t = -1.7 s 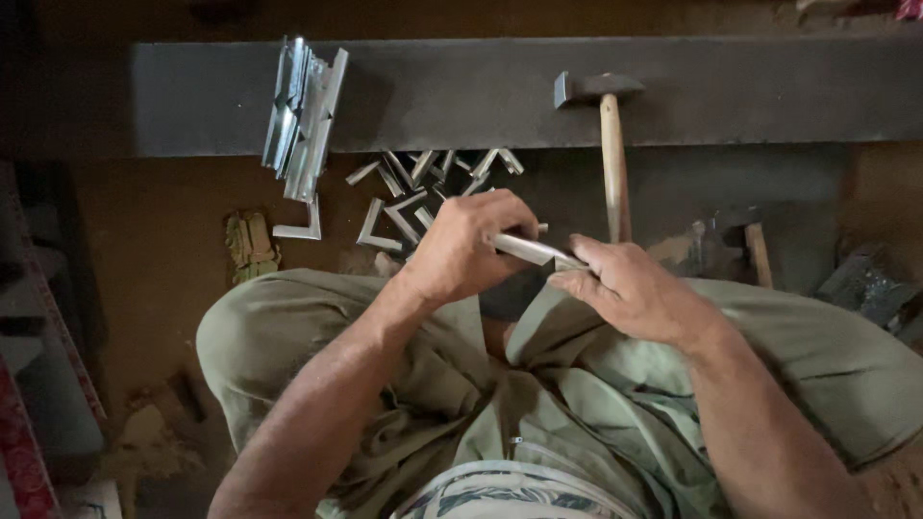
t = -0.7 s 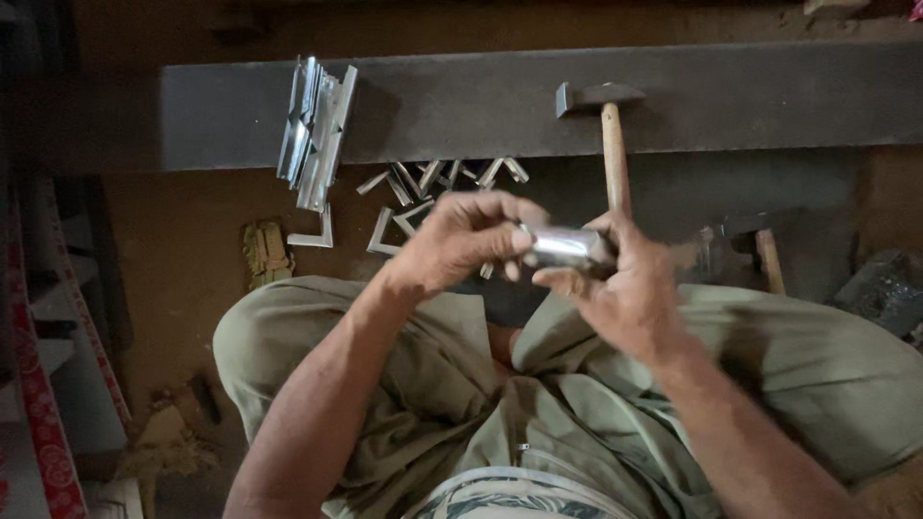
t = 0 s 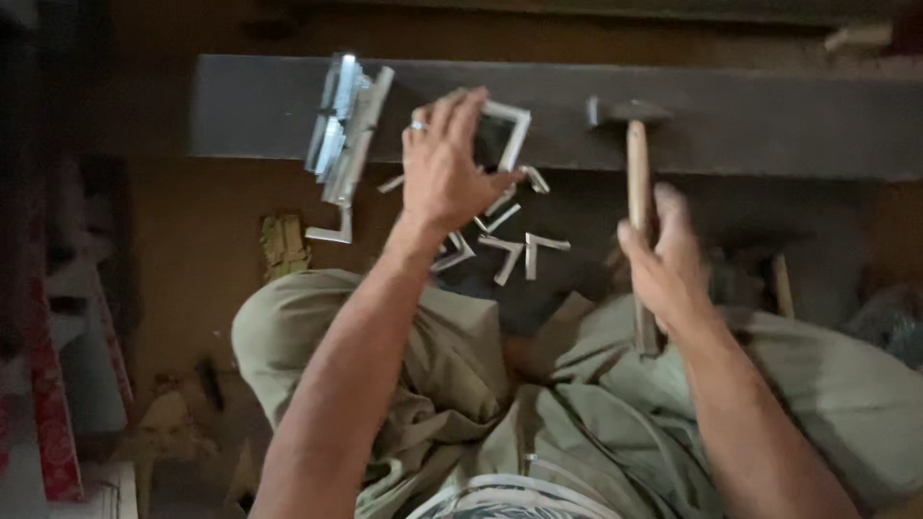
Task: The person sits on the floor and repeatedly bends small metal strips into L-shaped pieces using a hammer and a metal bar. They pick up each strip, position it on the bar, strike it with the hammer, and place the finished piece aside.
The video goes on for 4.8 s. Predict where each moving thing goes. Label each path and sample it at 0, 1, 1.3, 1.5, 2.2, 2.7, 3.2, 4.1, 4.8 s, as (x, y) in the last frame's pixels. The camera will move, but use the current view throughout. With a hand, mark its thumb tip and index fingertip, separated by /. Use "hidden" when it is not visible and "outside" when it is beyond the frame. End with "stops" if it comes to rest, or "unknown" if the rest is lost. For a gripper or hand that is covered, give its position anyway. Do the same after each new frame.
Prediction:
wooden-handled hammer: (639, 202) (554, 193) (631, 128) (641, 196) stops
notched silver metal strip: (516, 124) (509, 117) (508, 123) (503, 131) (578, 226) (495, 151) (495, 151) hidden hidden
left hand: (518, 177)/(481, 90) (513, 175)/(466, 75) (512, 181)/(467, 79) (517, 184)/(471, 83) (574, 223)/(569, 217) (435, 127)/(407, 101) (330, 113)/(303, 104) (367, 221)/(340, 195) (474, 261)/(492, 215)
right hand: (621, 222)/(651, 180) (586, 241)/(585, 196) (636, 214)/(665, 173) (639, 218)/(644, 190) (572, 250)/(564, 240) (554, 233)/(558, 194) (595, 221)/(596, 199) (565, 247)/(565, 228) (551, 288)/(547, 237)

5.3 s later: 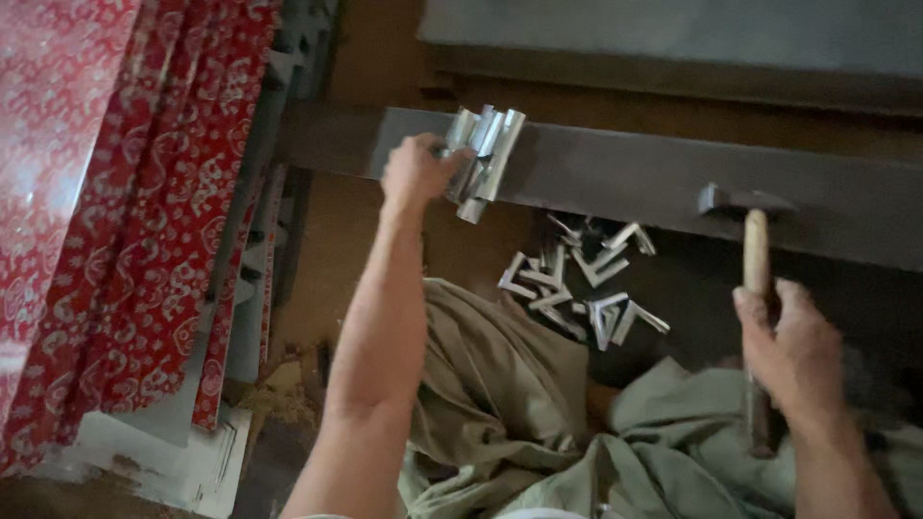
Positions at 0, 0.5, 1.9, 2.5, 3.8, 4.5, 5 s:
wooden-handled hammer: (756, 281) (755, 277) (750, 284) (727, 281) (686, 258) (750, 270) (773, 270)
notched silver metal strip: hidden hidden (584, 181) (617, 218) (609, 221) (651, 216) (682, 349)
left hand: (464, 150)/(439, 146) (466, 137)/(454, 132) (570, 194)/(573, 204) (600, 222)/(596, 212) (598, 225)/(599, 247) (626, 226)/(616, 242) (671, 343)/(682, 318)
right hand: (744, 288)/(784, 277) (726, 287)/(760, 298) (715, 299)/(735, 292) (735, 320)/(751, 284) (713, 305)/(729, 271) (747, 310)/(763, 273) (693, 379)/(700, 377)

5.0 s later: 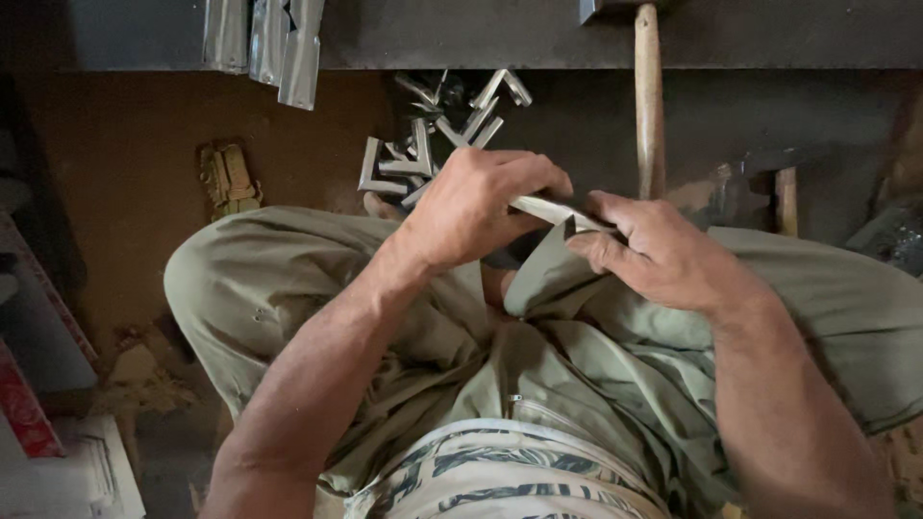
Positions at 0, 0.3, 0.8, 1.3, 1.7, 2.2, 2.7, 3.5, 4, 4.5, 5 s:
wooden-handled hammer: (649, 101) (649, 101) (649, 101) (649, 101) (641, 10) (565, 62) (643, 104) (643, 104) (643, 104) (643, 104) (662, 58)
notched silver metal strip: (562, 215) (558, 203) (582, 196) (537, 11) outside outside (528, 48) (557, 146) hidden hidden hidden
notched silver metal strip: hidden hidden hidden hidden hidden hidden hidden hidden hidden outside (476, 57)
left hand: (550, 214)/(557, 182) (559, 189)/(562, 166) (549, 170)/(563, 161) (540, 92)/outside (508, 63)/outside (508, 71)/outside (536, 99)/outside (544, 147)/(541, 143) outside/(237, 10) (343, 33)/(320, 21) (455, 65)/(448, 58)
right hand: (577, 243)/(584, 237) (560, 226)/(550, 222) (556, 232)/(590, 186) (631, 127)/(684, 74) (636, 114)/(677, 47) (604, 140)/(611, 74) (655, 128)/(686, 76) (556, 168)/(546, 161) (581, 139)/(581, 113) (632, 130)/(670, 95) (660, 137)/(700, 69)

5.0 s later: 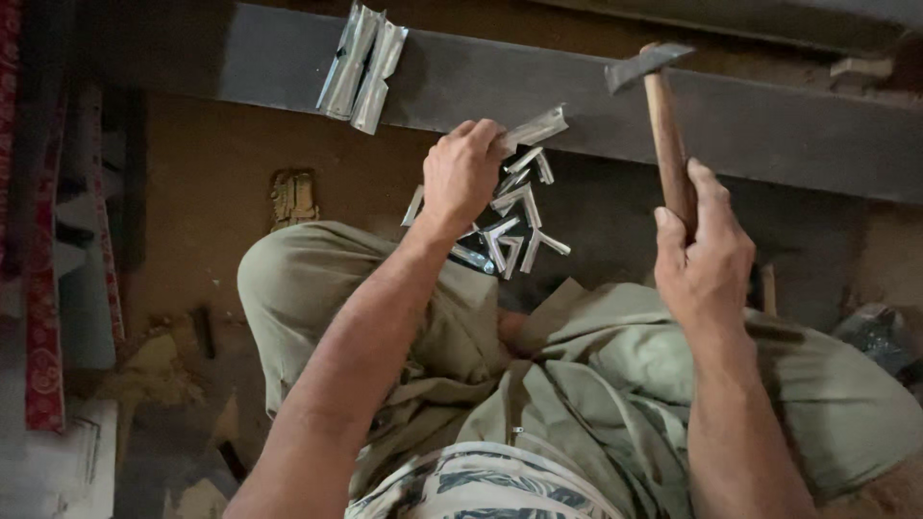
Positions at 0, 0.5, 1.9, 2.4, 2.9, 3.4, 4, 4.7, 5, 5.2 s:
wooden-handled hammer: (669, 151) (604, 165) (585, 155) (642, 177) (656, 179) (656, 179) (656, 179) (637, 145) (577, 114) (575, 125)
notched silver metal strip: (522, 136) (529, 134) (517, 134) (538, 130) (571, 255) (574, 227) (593, 248) (528, 96) (524, 89) (524, 89)
left hand: (505, 139)/(500, 133) (508, 141)/(502, 137) (503, 149)/(511, 169) (520, 151)/(507, 157) (562, 259)/(573, 233) (565, 222)/(574, 178) (561, 242)/(580, 232) (524, 148)/(512, 76) (526, 142)/(492, 47) (526, 142)/(490, 48)
right hand: (664, 213)/(697, 165) (622, 226)/(633, 176) (604, 213)/(615, 169) (634, 215)/(649, 178) (575, 281)/(580, 280) (573, 238)/(591, 232) (568, 266)/(604, 238) (636, 201)/(667, 150) (610, 172)/(617, 114) (601, 195)/(602, 142)

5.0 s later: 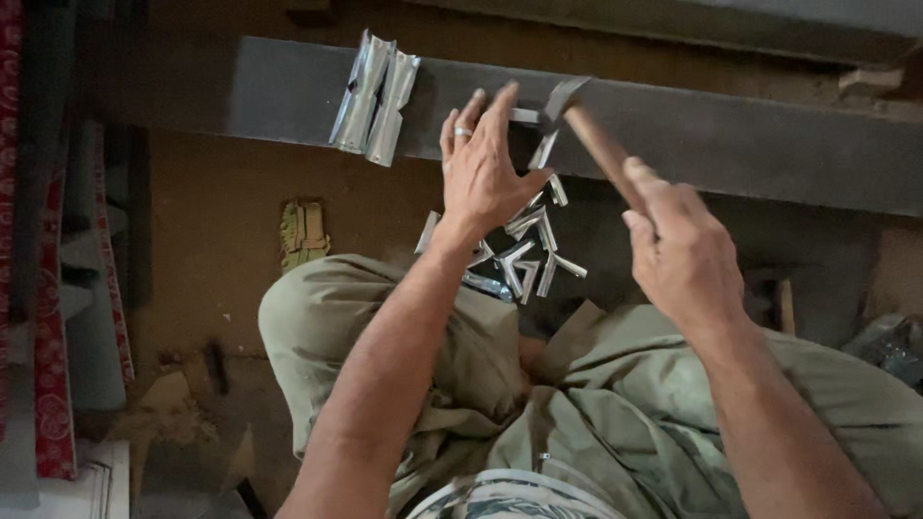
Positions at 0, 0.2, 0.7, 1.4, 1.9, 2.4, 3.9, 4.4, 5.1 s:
wooden-handled hammer: (606, 159) (604, 170) (692, 150) (663, 220) (663, 220) (663, 220) (629, 192) (637, 190) (606, 202)
notched silver metal strip: (542, 124) (543, 124) (548, 142) (616, 247) (583, 240) hidden hidden hidden hidden
left hand: (544, 175)/(511, 84) (545, 174)/(509, 84) (540, 190)/(516, 103) (592, 250)/(588, 232) (573, 237)/(564, 214) (333, 92)/(325, 105) (514, 164)/(512, 160) (515, 167)/(513, 163) (519, 174)/(525, 195)
right hand: (638, 213)/(647, 158) (630, 237)/(633, 188) (685, 222)/(711, 180) (617, 268)/(610, 263) (578, 260)/(571, 255) (659, 227)/(662, 211) (650, 242)/(659, 197) (657, 235)/(666, 193) (625, 248)/(633, 211)

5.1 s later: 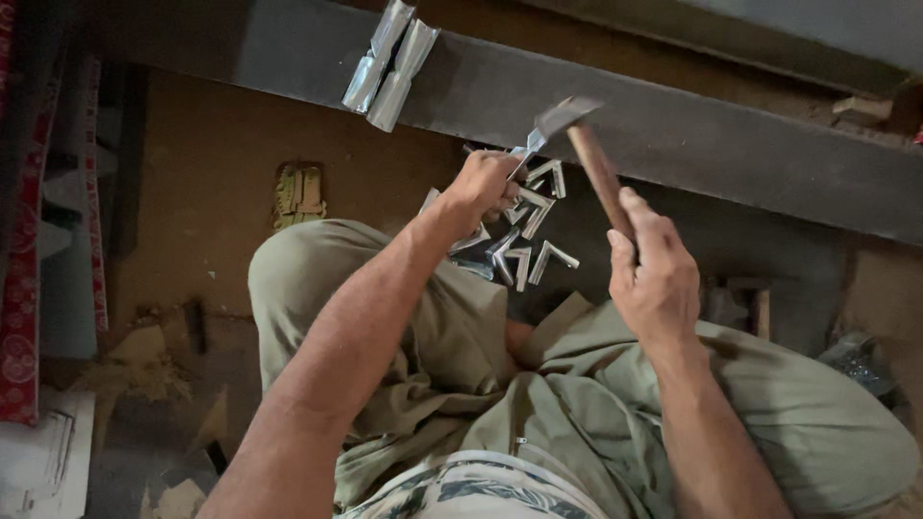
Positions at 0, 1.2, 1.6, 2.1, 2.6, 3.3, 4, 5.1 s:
wooden-handled hammer: (603, 185) (677, 208) (677, 208) (677, 208) (651, 223) (597, 160) (652, 177) (670, 221)
notched silver metal strip: (528, 148) (577, 269) (586, 241) (613, 257) (558, 109) (551, 102) (557, 120) (575, 203)
left hand: (517, 156)/(522, 178) (562, 272)/(577, 247) (585, 222)/(608, 199) (582, 235)/(590, 233) (548, 159)/(529, 68) (547, 155)/(517, 49) (551, 174)/(530, 63) (559, 205)/(544, 186)
right hand: (617, 234)/(629, 195) (582, 297)/(577, 289) (586, 265)/(590, 257) (603, 273)/(625, 243) (636, 247)/(663, 218) (621, 227)/(629, 173) (655, 224)/(667, 189) (576, 238)/(564, 237)

